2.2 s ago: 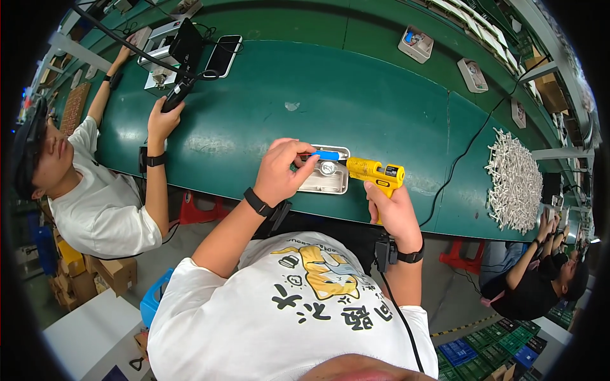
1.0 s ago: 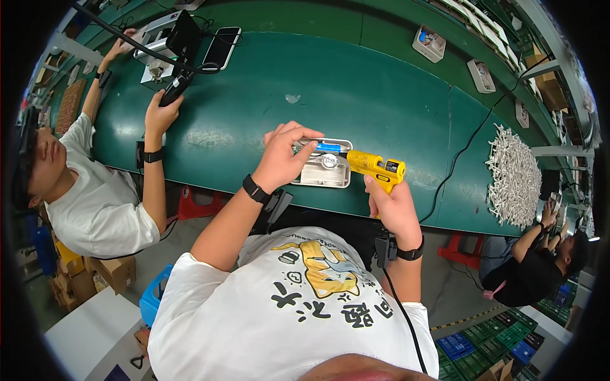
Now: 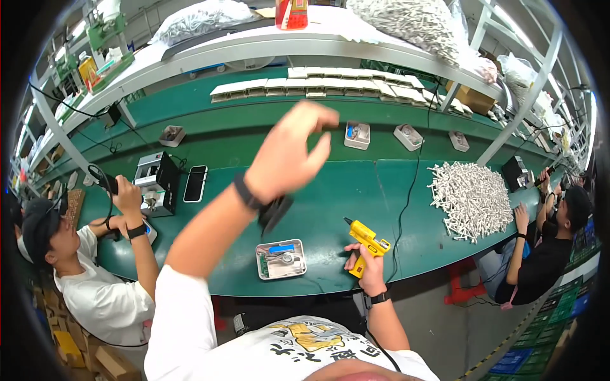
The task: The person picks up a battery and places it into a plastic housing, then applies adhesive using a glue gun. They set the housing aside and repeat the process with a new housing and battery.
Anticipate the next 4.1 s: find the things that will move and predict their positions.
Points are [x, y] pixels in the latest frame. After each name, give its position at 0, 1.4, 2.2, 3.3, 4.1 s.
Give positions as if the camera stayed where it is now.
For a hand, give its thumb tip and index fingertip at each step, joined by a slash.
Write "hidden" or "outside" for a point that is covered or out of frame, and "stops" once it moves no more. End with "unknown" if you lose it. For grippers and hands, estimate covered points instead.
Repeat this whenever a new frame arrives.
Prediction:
yellow glue gun: [368, 240] [331, 222] [340, 226] [343, 255] [327, 259]
translucent glue stick: hidden [302, 266] [295, 269] [393, 269] [384, 259]
left hand: [322, 136]/[328, 120] [284, 284]/[277, 289] [289, 283]/[291, 300] [280, 279]/[268, 236] [273, 282]/[271, 261]
right hand: [363, 247]/[354, 247] [324, 244]/[329, 223] [323, 246]/[337, 226] [339, 262]/[335, 263] [319, 269]/[321, 264]

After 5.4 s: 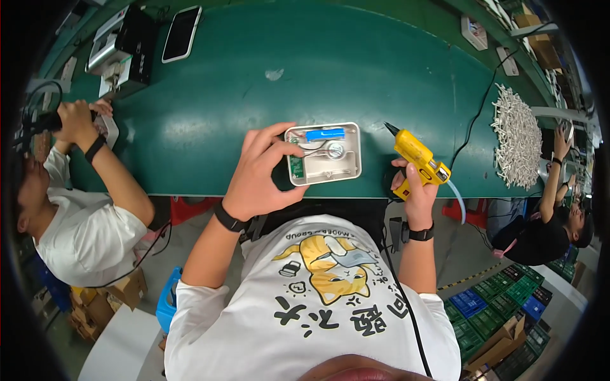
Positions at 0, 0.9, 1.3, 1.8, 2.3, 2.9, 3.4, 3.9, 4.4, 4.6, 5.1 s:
yellow glue gun: [419, 158] [423, 151] [438, 150] [442, 149] [436, 146] [424, 156] [419, 157] [421, 146] [424, 148] [419, 155] [332, 161]
translucent glue stick: [459, 200] [457, 200] [461, 197] [461, 196] [458, 201] [454, 202] [452, 200] [452, 196] [452, 203] [453, 208] [433, 187]
white plastic housing: [323, 153] outside stops
blue cylindrical battery: [325, 134] outside outside outside outside outside outside outside outside outside hidden
white plastic housing: outside outside outside outside outside outside outside [313, 126] [304, 175] [303, 175] [295, 172]
blue cylindrical battery: hidden hidden hidden hidden hidden hidden outside [307, 108] [304, 152] [304, 153] [279, 126]
left hand: [302, 175]/[301, 149] [311, 58]/[315, 46] [320, 36]/[316, 36] [312, 39]/[291, 46] [317, 31]/[307, 42] outside outside [291, 148]/[283, 135] [288, 155]/[277, 153] [286, 158]/[276, 157] [272, 147]/[264, 149]
right hand: [408, 164]/[403, 154] [417, 159]/[406, 154] [431, 156]/[421, 152] [435, 153]/[424, 151] [431, 151]/[419, 150] [418, 162]/[407, 159] [411, 163]/[402, 159] [414, 153]/[403, 149] [417, 154]/[405, 150] [412, 163]/[401, 159] [325, 176]/[326, 165]

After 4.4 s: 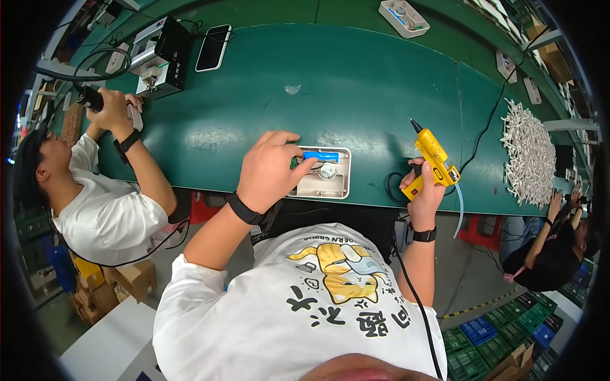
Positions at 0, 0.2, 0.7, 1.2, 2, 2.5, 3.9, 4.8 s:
yellow glue gun: [434, 156] [428, 162] [347, 165] [362, 166] [380, 175] [374, 162] [343, 165] [414, 168]
translucent glue stick: [461, 210] [462, 212] [439, 188] [445, 187] [460, 198] [456, 190] [435, 188] [465, 208]
white plastic housing: [319, 172] [317, 170] [309, 169] [298, 164] [299, 162] [317, 164] stops
blue cylindrical battery: [321, 156] [320, 155] [295, 131] [298, 135] [313, 150] [320, 149] stops
left hand: [307, 159]/[297, 157] [305, 160]/[296, 159] [293, 151]/[285, 153] [300, 153]/[289, 155] [310, 159]/[306, 152] [307, 149]/[309, 138] [295, 157]/[314, 141] [306, 145]/[317, 138]
right hand: [427, 162]/[416, 159] [421, 170]/[411, 167] [339, 178]/[341, 169] [352, 181]/[353, 175] [368, 184]/[371, 179] [364, 173]/[363, 162] [336, 180]/[333, 178] [405, 180]/[394, 178]

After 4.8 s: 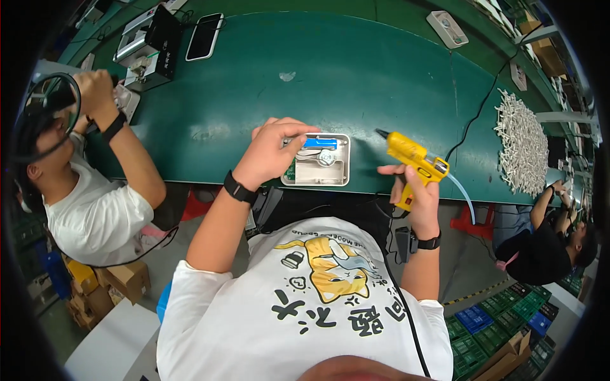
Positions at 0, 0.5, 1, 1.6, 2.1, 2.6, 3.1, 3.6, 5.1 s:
yellow glue gun: [415, 158] [433, 153] [430, 151] [445, 152] [445, 155] [449, 164] [446, 156] [435, 144] [439, 148]
translucent glue stick: [466, 196] [465, 200] [462, 202] [461, 201] [459, 206] [459, 218] [459, 193] [458, 170] [458, 176]
white plastic housing: [317, 160] [328, 140] outside stops
blue cylindrical battery: [320, 143] [326, 124] outside stops
white plastic housing: hidden [183, 2] [183, 2] [183, 2] [183, 2] [183, 2] [183, 2] [183, 2] outside
left hand: [303, 137]/[314, 130] [312, 163]/[301, 105] [319, 60]/[319, 44] [332, 64]/[326, 70] [332, 77]/[325, 84] [336, 80]/[324, 90] [331, 82]/[311, 91] [321, 71]/[302, 81] [247, 1]/outside
right hand: [406, 171]/[394, 169] [428, 159]/[417, 158] [423, 157]/[413, 156] [432, 154]/[427, 151] [435, 146]/[428, 146] [435, 162]/[428, 162] [426, 174]/[422, 174] [425, 160]/[418, 160] [422, 162]/[420, 158]

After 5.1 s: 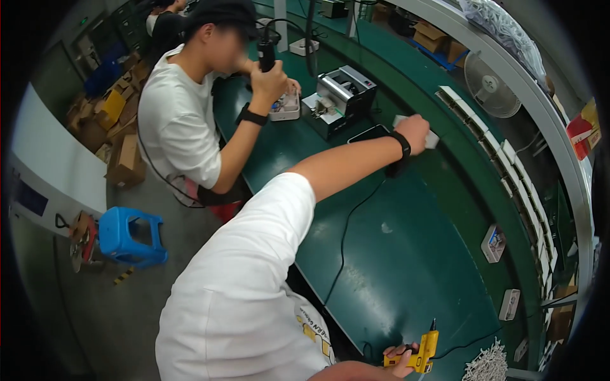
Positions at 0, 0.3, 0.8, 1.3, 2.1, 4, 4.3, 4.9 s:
yellow glue gun: [425, 351] [425, 338] [425, 344] [413, 343] [369, 305] [384, 328] [382, 328] [369, 307]
translucent glue stick: [419, 377] [414, 380] outside outside [415, 360] [413, 378] [412, 380] [408, 364]
white plastic housing: [419, 133] [386, 241] [362, 301] [359, 298] [357, 293] [359, 292] [359, 292] [359, 287]
blue cylindrical battery: hidden [400, 252] [373, 296] [372, 289] [370, 265] [371, 284] [371, 284] [372, 277]
left hand: [419, 142]/[420, 136] [354, 254]/[358, 250] [359, 274]/[358, 269] [354, 274]/[351, 270] [348, 267]/[343, 263] [357, 274]/[365, 272] [355, 274]/[364, 273] [345, 269]/[368, 266]
right hand: [406, 351]/[406, 347] [407, 338]/[412, 333] [409, 341]/[414, 335] [398, 343]/[399, 336] [355, 310]/[361, 309] [365, 330]/[371, 333] [363, 330]/[370, 333] [349, 312]/[359, 312]

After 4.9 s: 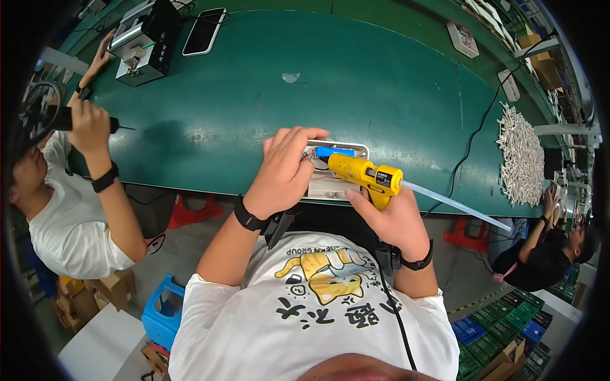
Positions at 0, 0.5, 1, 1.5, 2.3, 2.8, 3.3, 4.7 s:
yellow glue gun: [365, 174] [361, 169] [439, 168] [437, 168] [418, 74] [434, 74] [430, 68] [421, 67]
translucent glue stick: [457, 205] [455, 207] [468, 215] [469, 215] [461, 130] [464, 128] hidden [455, 134]
white plastic housing: [334, 171] [335, 175] [325, 74] outside stops
blue cylindrical battery: [335, 152] [331, 157] [320, 60] outside stops
left hand: [305, 162]/[323, 137] [312, 166]/[320, 135] [322, 100]/[287, 52] [324, 62]/[322, 38] [344, 88]/[339, 87] [385, 139]/[368, 119] [388, 129]/[380, 121] [370, 107]/[354, 107]
right hand: [350, 199]/[361, 187] [353, 197]/[360, 178] [424, 181]/[424, 173] [423, 179]/[421, 171] [406, 84]/[403, 82] [424, 80]/[417, 80] [416, 74]/[407, 72] [404, 75]/[403, 67]

